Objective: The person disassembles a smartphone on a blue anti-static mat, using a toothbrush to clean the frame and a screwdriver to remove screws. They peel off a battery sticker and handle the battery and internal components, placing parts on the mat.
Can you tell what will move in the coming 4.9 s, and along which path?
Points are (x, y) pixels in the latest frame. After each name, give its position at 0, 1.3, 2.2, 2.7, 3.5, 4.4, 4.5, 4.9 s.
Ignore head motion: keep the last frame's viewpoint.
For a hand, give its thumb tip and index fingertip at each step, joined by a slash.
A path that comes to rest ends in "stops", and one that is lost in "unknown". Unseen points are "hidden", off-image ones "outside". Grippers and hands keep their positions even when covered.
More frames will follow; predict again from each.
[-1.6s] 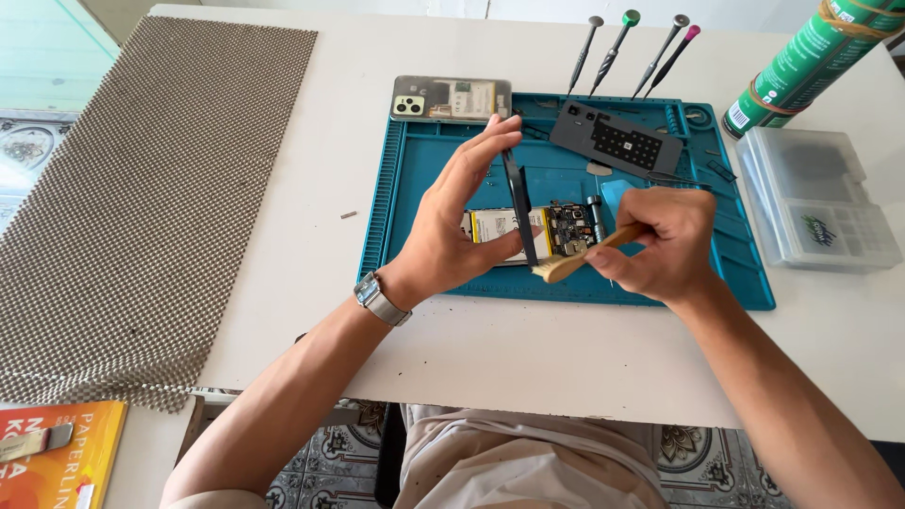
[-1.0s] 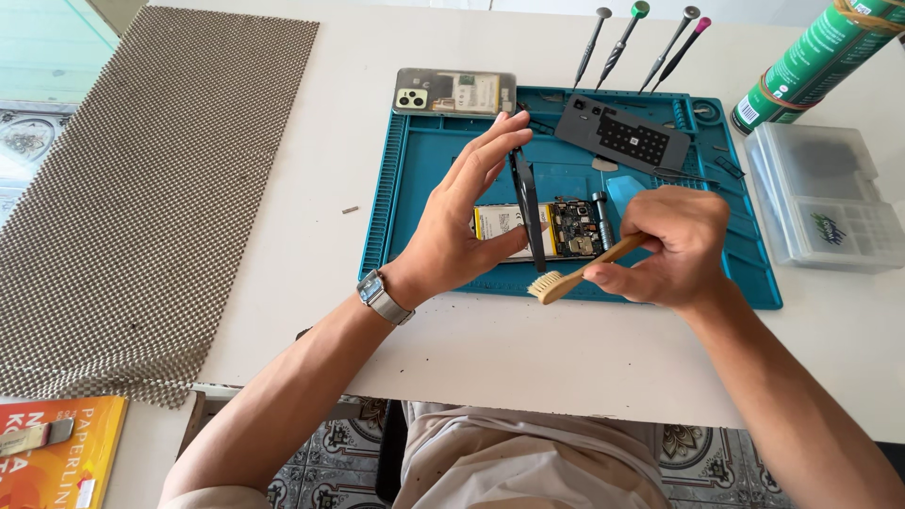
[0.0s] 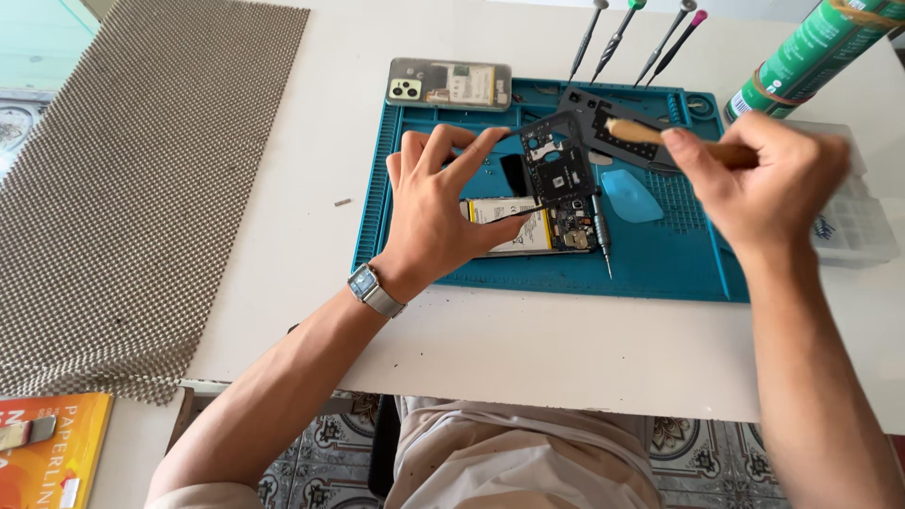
black phone mid-frame: (530, 170) (519, 201) (543, 205) (548, 237) (490, 184) (475, 189) (475, 193) (475, 197)
bamboo toothbrush: (686, 143) (669, 154) (644, 148) (643, 162) (664, 180) stops
small flat metal pry tool: (600, 158) (600, 158) (600, 158) (600, 158) hidden (603, 170) (598, 168) (574, 180)
left hand: (518, 222)/(504, 129) (469, 166)/(564, 210) (536, 261)/(545, 152) (537, 283)/(549, 172) (490, 238)/(511, 123) (498, 232)/(535, 150) (498, 233)/(543, 160) (494, 238)/(547, 171)
right hand: (671, 148)/(718, 183) (679, 140)/(695, 189) (640, 143)/(677, 186) (639, 171)/(657, 178) (675, 171)/(670, 157) (604, 175)/(608, 155) (585, 182)/(582, 162) (573, 188)/(566, 174)

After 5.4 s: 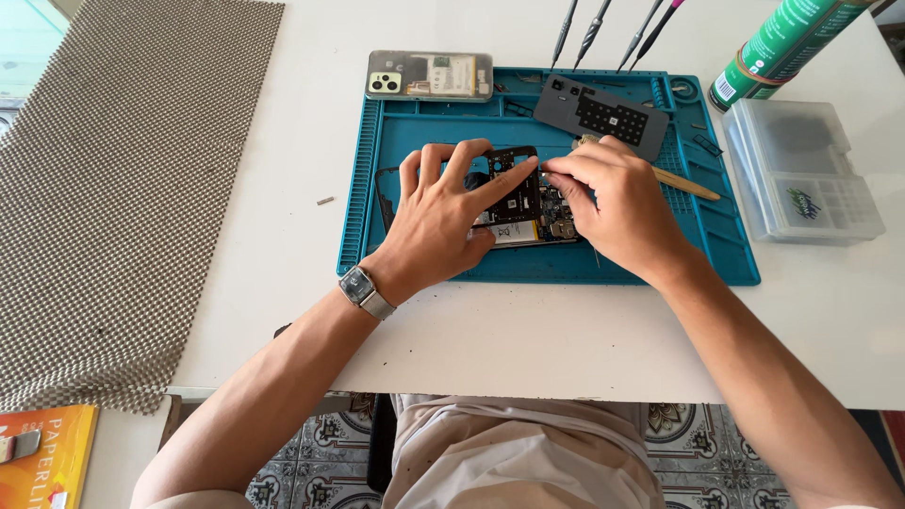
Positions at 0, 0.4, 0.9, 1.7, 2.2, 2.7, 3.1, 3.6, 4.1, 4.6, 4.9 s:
black phone mid-frame: (461, 194) (460, 194) (461, 191) (480, 162) (469, 155) (461, 152) (444, 166) (445, 176) (447, 169) (474, 176) (486, 192)
small flat metal pry tool: (552, 173) (550, 174) (564, 166) (587, 140) (578, 148) (584, 144) (533, 188) (520, 193) (517, 201) (533, 227) (545, 248)
left hand: (481, 231)/(534, 165) (479, 228)/(535, 168) (481, 236)/(521, 145) (482, 166)/(458, 128) (477, 163)/(468, 153) (481, 173)/(483, 152) (476, 193)/(490, 164) (482, 204)/(493, 177) (483, 206)/(495, 180) (508, 215)/(508, 213) (516, 242)/(521, 238)
right hand: (552, 179)/(551, 168) (550, 180)/(549, 173) (563, 171)/(560, 165) (584, 143)/(588, 131) (568, 157)/(571, 144) (578, 152)/(586, 138) (531, 198)/(530, 174) (521, 210)/(520, 189) (518, 216)/(516, 196) (546, 241)/(536, 230) (559, 256)/(547, 249)

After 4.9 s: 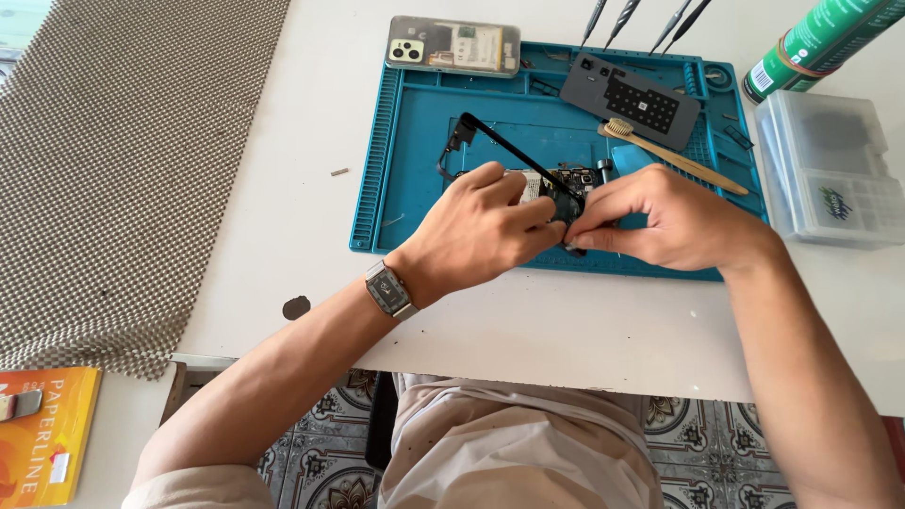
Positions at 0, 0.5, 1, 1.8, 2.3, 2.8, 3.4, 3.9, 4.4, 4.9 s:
black phone mid-frame: (512, 177) (507, 185) (503, 185) (523, 195) (475, 164) (478, 160) (487, 169) (536, 173) (544, 176) (488, 143)
small flat metal pry tool: (570, 240) (571, 235) (566, 234) (585, 254) hidden hidden hidden hidden hidden hidden
thin grey adhesive strip: hidden hidden hidden hidden hidden (556, 173) (620, 142) (684, 112) (670, 110) (602, 165)
left hand: (539, 233)/(546, 229) (536, 234)/(547, 227) (528, 230)/(545, 223) (550, 245)/(561, 241) (513, 196)/(525, 174) (516, 199)/(530, 178) (540, 193)/(545, 166) (526, 177)/(520, 166) (504, 175)/(513, 174) (487, 162)/(537, 144)
right hand: (583, 250)/(571, 241) (585, 247)/(572, 235) (573, 248)/(562, 231) (605, 258)/(591, 251) (564, 207)/(545, 179) (567, 198)/(560, 187) (617, 141)/(620, 147) (655, 106)/(666, 124) (663, 111)/(673, 84) (620, 158)/(619, 149)

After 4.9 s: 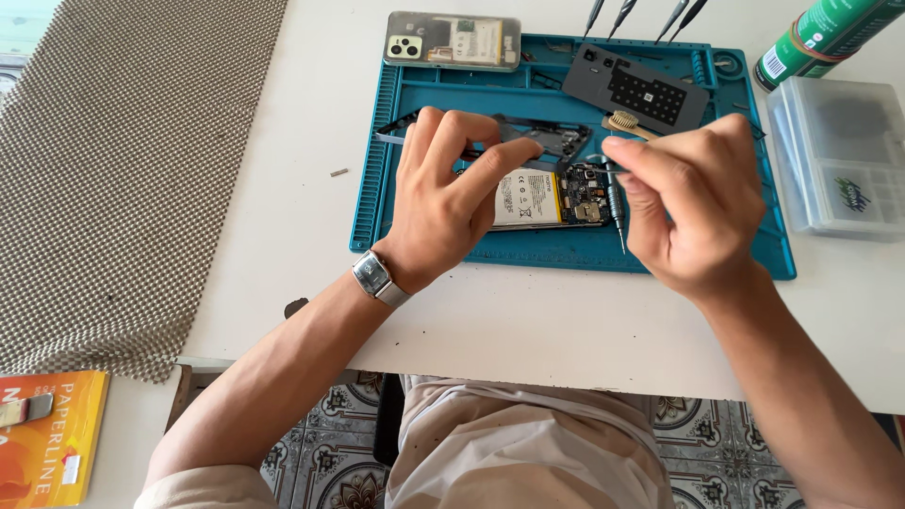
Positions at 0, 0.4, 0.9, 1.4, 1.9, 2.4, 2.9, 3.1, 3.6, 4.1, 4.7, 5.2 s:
black phone mid-frame: (484, 140) (474, 138) (469, 136) (493, 151) (471, 149) (462, 149) (455, 138) (454, 136) (454, 137) (459, 137) (499, 169) (479, 159)
thin grey adhesive strip: (600, 161) (578, 167) (576, 163) (583, 147) (589, 150) (573, 170) (567, 177) (566, 177) (563, 176) (565, 181) (583, 202) (576, 190)
left hand: (484, 160)/(533, 141) (474, 167)/(531, 140) (475, 167)/(530, 138) (533, 191)/(561, 175) (531, 161)/(522, 140) (533, 172)/(520, 153) (512, 170)/(521, 158) (514, 171)/(521, 158) (515, 173)/(522, 159) (507, 177)/(527, 168) (543, 239)/(558, 217) (538, 203)/(527, 177)
right hand: (618, 154)/(616, 144) (598, 160)/(592, 150) (608, 156)/(590, 147) (603, 146)/(597, 131) (603, 153)/(606, 136) (586, 171)/(587, 150) (592, 174)/(574, 163) (589, 172)/(573, 163) (583, 176)/(571, 164) (609, 172)/(572, 168) (595, 178)/(585, 187) (590, 186)/(585, 173)

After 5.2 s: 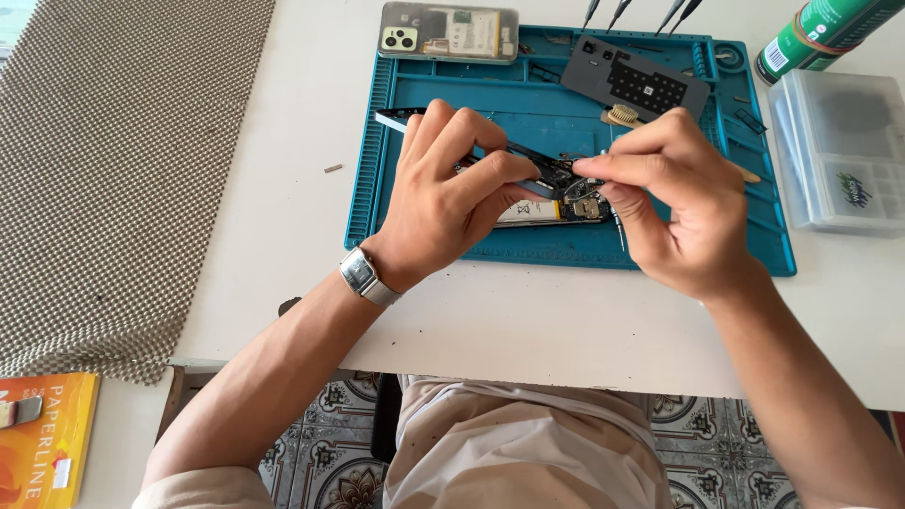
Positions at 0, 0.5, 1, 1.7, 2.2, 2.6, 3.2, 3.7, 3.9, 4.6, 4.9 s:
black phone mid-frame: (478, 153) (469, 142) (464, 140) (471, 143) (458, 81) (460, 120) (469, 129) (534, 96) (538, 104) (521, 89) (527, 87)
thin grey adhesive strip: (578, 185) (573, 179) (572, 172) (593, 162) (637, 141) (576, 178) (553, 215) hidden hidden hidden hidden
left hand: (539, 198)/(528, 171) (534, 181)/(525, 158) (530, 173)/(522, 153) (533, 179)/(530, 160) (400, 81)/(415, 91) (422, 82)/(438, 103) (434, 79)/(445, 105) (520, 148)/(538, 131) (533, 163)/(542, 132) (514, 140)/(527, 113) (525, 152)/(532, 117)
right hand: (594, 181)/(588, 168) (581, 177)/(581, 161) (598, 165)/(586, 158) (627, 149)/(613, 147) (653, 142)/(658, 129) (590, 175)/(588, 174) (514, 266)/(549, 201) (601, 163)/(596, 179) (599, 162)/(594, 180) (585, 176)/(562, 175) (583, 176)/(560, 173)

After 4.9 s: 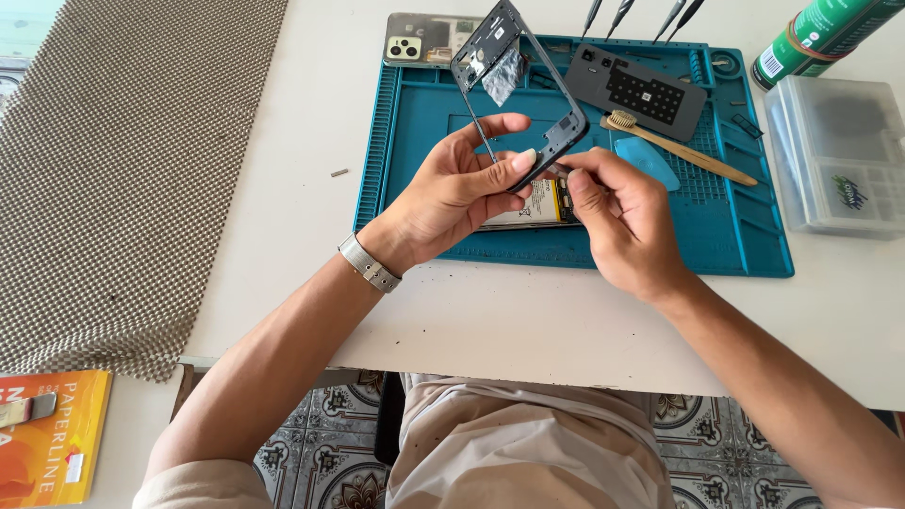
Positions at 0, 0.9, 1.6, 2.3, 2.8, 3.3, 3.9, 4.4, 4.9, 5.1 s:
black phone mid-frame: (518, 95) (498, 76) (488, 73) (473, 73) (515, 112) (560, 130) (581, 133) (599, 184) (617, 200) (640, 138)
left hand: (516, 156)/(524, 124) (499, 144)/(512, 112) (490, 122)/(500, 125) (514, 157)/(517, 145) (528, 182)/(523, 177) (521, 193)/(541, 165) (496, 145)/(498, 131) (502, 160)/(541, 136) (551, 236)/(564, 137) (527, 187)/(520, 92)
right hand: (573, 178)/(552, 177) (586, 164)/(572, 182) (583, 164)/(564, 164) (598, 160)/(586, 172) (545, 193)/(566, 206) (555, 176)/(549, 205) (601, 167)/(585, 200) (598, 172)/(588, 182) (618, 161)/(593, 156) (617, 157)/(618, 128)

